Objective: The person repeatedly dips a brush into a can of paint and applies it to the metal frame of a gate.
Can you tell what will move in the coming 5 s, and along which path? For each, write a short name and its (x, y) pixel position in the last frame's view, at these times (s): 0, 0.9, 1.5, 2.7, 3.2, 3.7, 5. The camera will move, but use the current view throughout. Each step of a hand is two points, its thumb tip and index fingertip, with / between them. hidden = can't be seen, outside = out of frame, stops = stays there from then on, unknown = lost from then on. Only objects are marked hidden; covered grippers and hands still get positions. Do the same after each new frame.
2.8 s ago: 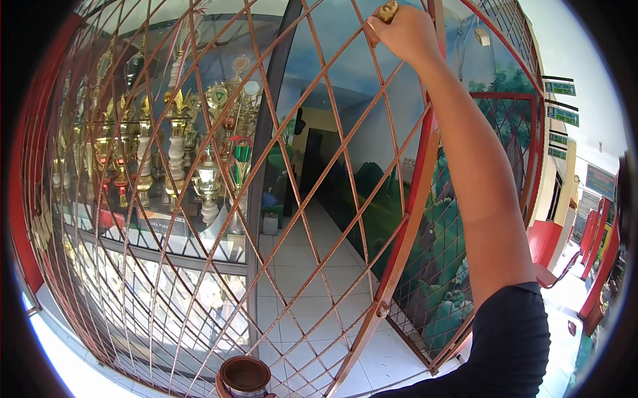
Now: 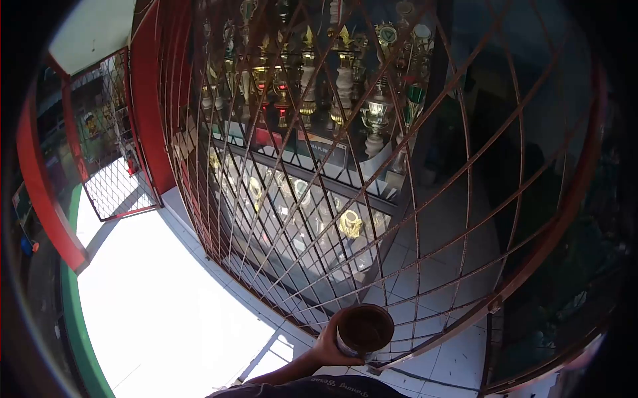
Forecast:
open can of brown paint: hidden (421, 342) (484, 381) (499, 352) (480, 362) (519, 365) (556, 350)
flat paintbrush with yellowish handle: hidden (458, 351) (498, 389) (521, 353) (496, 355) (521, 359) hidden

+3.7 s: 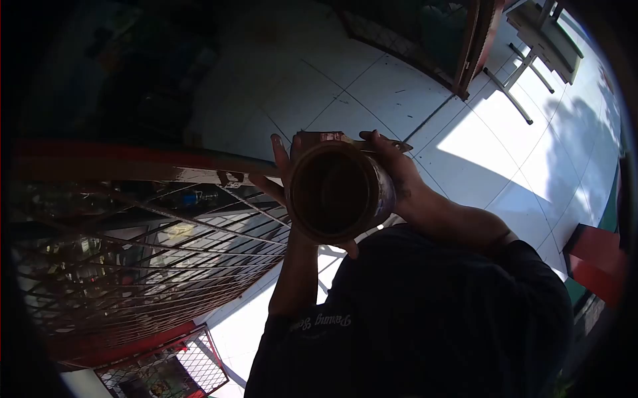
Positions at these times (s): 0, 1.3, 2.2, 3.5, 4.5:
open can of brown paint: (339, 192) (391, 86) (324, 120) (333, 168) (246, 269)
flat paintbrush with yellowish handle: (361, 143) hidden hidden (400, 133) (284, 188)
left hand: (289, 247)/(285, 152) (406, 162)/(307, 134) (302, 262)/(194, 230) (387, 214)/(299, 177) (279, 303)/(220, 264)
right hand: (377, 130)/(358, 138) (428, 84)/(401, 72) (348, 122)/(321, 113) (380, 118)/(366, 120) (307, 196)/(299, 179)

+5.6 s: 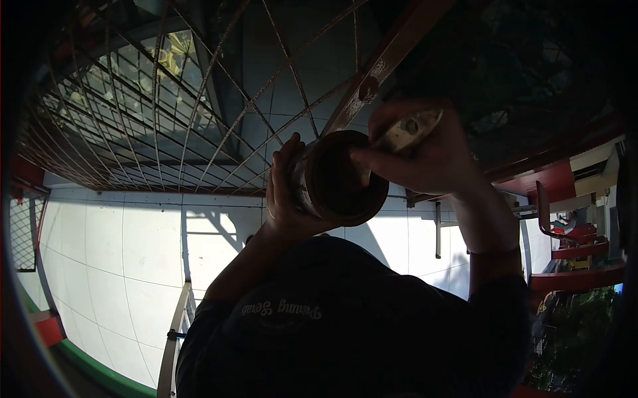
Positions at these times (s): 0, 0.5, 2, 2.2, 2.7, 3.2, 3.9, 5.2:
open can of brown paint: (339, 178) (339, 184) (330, 167) (328, 166) (317, 163) (314, 156) (314, 133) (277, 132)
flat paintbrush with yellowish handle: (384, 146) (378, 147) (419, 129) (408, 119) (403, 102) (417, 113) (440, 98) hidden
left hand: (356, 212)/(280, 150) (356, 213)/(286, 154) (348, 205)/(276, 142) (345, 200)/(278, 144) (336, 191)/(269, 147) (335, 186)/(260, 138) (343, 195)/(246, 111) (299, 166)/(217, 117)
right hand: (358, 161)/(368, 141) (355, 160)/(367, 141) (430, 118)/(442, 99) (407, 93)/(416, 86) (402, 77)/(416, 75) (433, 86)/(436, 75) (470, 93)/(463, 89) unknown

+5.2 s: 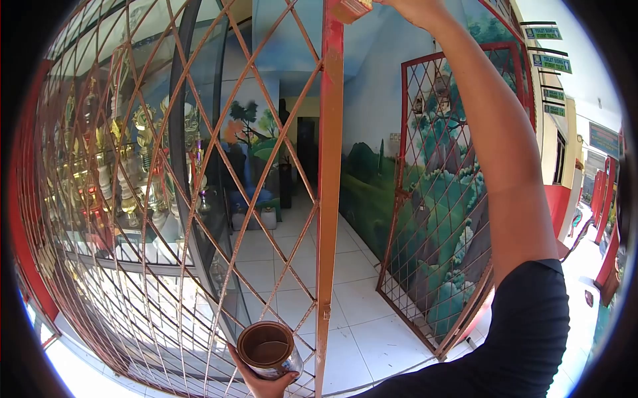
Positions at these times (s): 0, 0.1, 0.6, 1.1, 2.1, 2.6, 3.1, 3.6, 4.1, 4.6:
flat paintbrush with yellowish handle: (356, 6) (361, 15) (359, 57) (349, 88) outside (355, 28) (346, 48) outside (347, 25) (346, 1)
right hand: outside (362, 17)/(366, 9) (364, 72)/(364, 58) (353, 102)/(353, 90) (357, 5)/outside (360, 17)/(359, 13) (350, 55)/(346, 46) outside (348, 25)/(347, 14) (346, 1)/outside

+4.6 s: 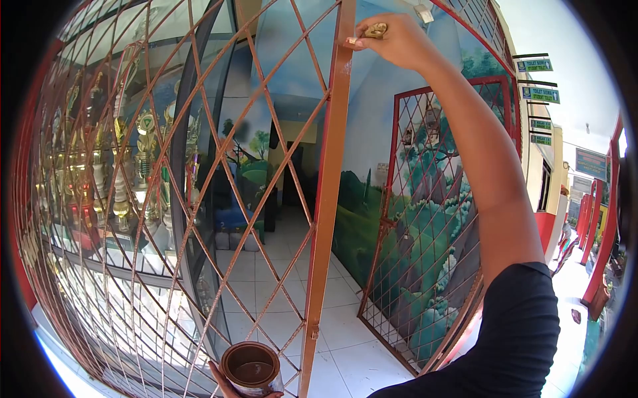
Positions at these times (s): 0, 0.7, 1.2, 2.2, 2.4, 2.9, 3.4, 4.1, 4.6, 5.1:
open can of brown paint: (252, 369) (261, 375) (288, 375) (286, 379) (287, 381) (277, 374) (264, 369) (230, 362) stops
flat paintbrush with yellowish handle: (361, 38) (390, 101) (302, 346) (303, 347) (310, 342) (351, 295) (409, 72) (369, 33) (356, 56) (354, 28)
left hand: (276, 390)/(212, 363) outside/(217, 364) (317, 395)/(240, 369) (313, 395)/(242, 374) (312, 396)/(245, 377) (307, 397)/(228, 371) (296, 392)/(215, 361) (260, 388)/(182, 358) stops
right hand: (361, 38)/(365, 31) (394, 92)/(397, 83) (300, 339)/(303, 331) (303, 339)/(302, 331) (308, 334)/(306, 324) (353, 271)/(353, 269) (431, 70)/(429, 74) (371, 30)/(372, 22) (360, 51)/(359, 40) (354, 31)/(355, 23)

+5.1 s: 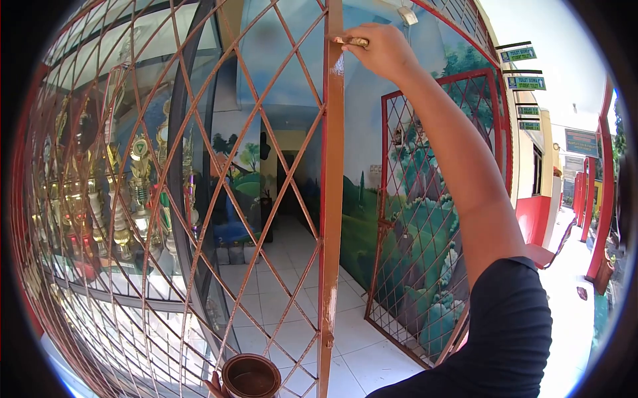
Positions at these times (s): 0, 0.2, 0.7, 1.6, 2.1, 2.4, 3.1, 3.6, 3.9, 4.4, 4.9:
open can of brown paint: (251, 377) (247, 374) (244, 382) outside outside outside outside outside outside (301, 389) (310, 395)
flat paintbrush with yellowish handle: (346, 41) (360, 42) (354, 114) (351, 314) (359, 225) (346, 268) (367, 222) (357, 347) (390, 357) (429, 363) (445, 374)
left hand: outside/(203, 380) (278, 397)/(199, 376) outside/(200, 384) outside outside outside outside outside outside outside/(276, 391) outside/(289, 397)
right hand: (346, 44)/(346, 35) (362, 43)/(364, 35) (362, 129)/(359, 116) (362, 325)/(355, 326) (359, 223)/(359, 213) (353, 283)/(349, 281) (363, 227)/(363, 219) (363, 356)/(363, 349) (391, 362)/(392, 354) (430, 371)/(433, 362) (443, 377)/(445, 373)

